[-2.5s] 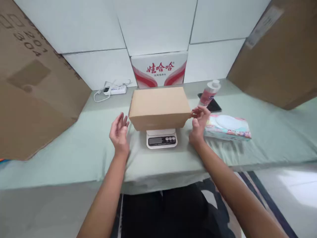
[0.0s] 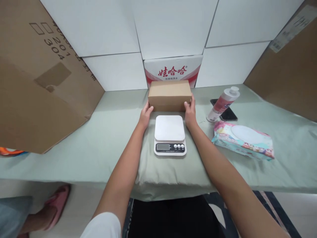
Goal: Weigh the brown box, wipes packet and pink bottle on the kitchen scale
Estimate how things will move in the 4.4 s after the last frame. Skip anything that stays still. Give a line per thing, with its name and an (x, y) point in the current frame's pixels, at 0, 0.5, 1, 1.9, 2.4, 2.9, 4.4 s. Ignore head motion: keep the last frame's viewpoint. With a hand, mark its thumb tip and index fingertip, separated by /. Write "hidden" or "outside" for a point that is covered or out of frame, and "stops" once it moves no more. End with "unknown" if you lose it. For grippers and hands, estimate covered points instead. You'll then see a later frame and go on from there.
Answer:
colorful wipes packet: (243, 140) (243, 140) (243, 140) (243, 140) (247, 142) (198, 118) (171, 122)
left hand: (153, 106)/(153, 98) (153, 106)/(152, 99) (153, 105)/(153, 98) (214, 142)/(215, 123) (231, 150)/(234, 121) (190, 133)/(187, 102) (135, 113)/(133, 124)
right hand: (185, 101)/(189, 92) (185, 101)/(191, 93) (184, 101)/(190, 91) (276, 158)/(285, 145) (259, 148)/(269, 135) (204, 123)/(214, 104) (205, 113)/(208, 124)

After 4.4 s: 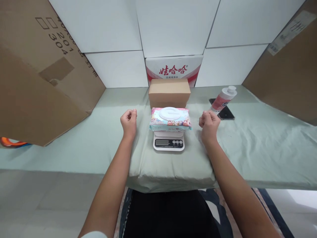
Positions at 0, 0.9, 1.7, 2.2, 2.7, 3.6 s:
colorful wipes packet: (170, 119) (170, 119) (170, 119) (183, 121) (245, 137) (239, 137)
left hand: (136, 109)/(134, 120) (151, 122)/(150, 108) (157, 130)/(153, 106) (168, 133)/(163, 106) (229, 149)/(233, 119) unknown
right hand: (203, 110)/(206, 121) (193, 113)/(192, 114) (179, 129)/(183, 108) (196, 131)/(204, 111) (255, 145)/(279, 129) unknown

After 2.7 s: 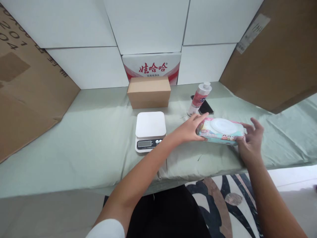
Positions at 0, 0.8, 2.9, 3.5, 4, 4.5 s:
pink bottle with white cap: (199, 99) hidden (148, 108) (196, 85) (211, 101) (210, 104)

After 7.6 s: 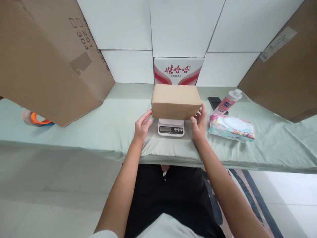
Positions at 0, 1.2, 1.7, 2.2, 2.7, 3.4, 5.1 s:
small brown cardboard box: (176, 102) (151, 82) (146, 85) stops
colorful wipes packet: (231, 128) (231, 128) (231, 128) (231, 128) (231, 128) (234, 128) (172, 109)
left hand: (152, 119)/(152, 111) (139, 94)/(134, 87) (140, 96)/(134, 89) (138, 96)/(137, 92) (141, 97)/(144, 98) (225, 137)/(224, 112) (149, 107)/(147, 89)
right hand: (191, 118)/(202, 104) (168, 85)/(170, 79) (158, 90)/(159, 82) (234, 107)/(250, 100) unknown

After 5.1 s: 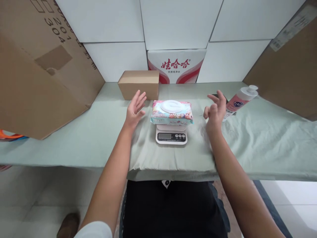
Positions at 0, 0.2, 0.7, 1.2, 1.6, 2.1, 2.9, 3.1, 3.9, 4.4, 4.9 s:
colorful wipes packet: (171, 112) (171, 112) (172, 112) (172, 112) (172, 112) (172, 111) (172, 112) (172, 111) (255, 135) (253, 138) (250, 136)
pink bottle with white cap: (238, 102) (238, 102) (238, 102) (238, 102) (238, 102) (238, 102) (238, 102) (238, 102) (238, 102) (238, 102) (226, 91)
left hand: (143, 113)/(140, 89) (146, 113)/(143, 91) (157, 122)/(153, 97) (157, 122)/(153, 98) (160, 123)/(154, 99) (159, 123)/(153, 99) (160, 122)/(154, 99) (161, 123)/(155, 99) (243, 150)/(237, 113) (238, 146)/(242, 122) (236, 159)/(225, 157)
right hand: (211, 104)/(216, 88) (211, 104)/(213, 91) (187, 115)/(190, 99) (182, 123)/(187, 100) (180, 124)/(186, 100) (182, 124)/(186, 101) (180, 122)/(186, 105) (180, 123)/(185, 103) (272, 149)/(268, 128) (275, 125)/(273, 117) (216, 92)/(222, 91)

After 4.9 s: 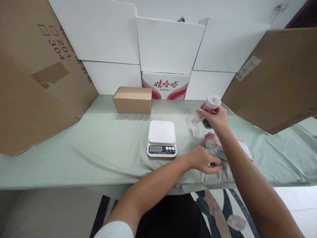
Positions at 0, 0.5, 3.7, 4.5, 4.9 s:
small brown cardboard box: (133, 100) (133, 100) (138, 99) (165, 118) (166, 118)
pink bottle with white cap: (206, 110) (162, 117) (224, 121) stops
left hand: (219, 169)/(210, 167) (205, 163)/(206, 165) (117, 98)/(119, 101) (135, 112)/(131, 123) (132, 111)/(130, 122)
right hand: (199, 110)/(203, 109) (152, 119)/(162, 117) (151, 99)/(153, 93) (181, 129)/(190, 117) (192, 128)/(196, 116)

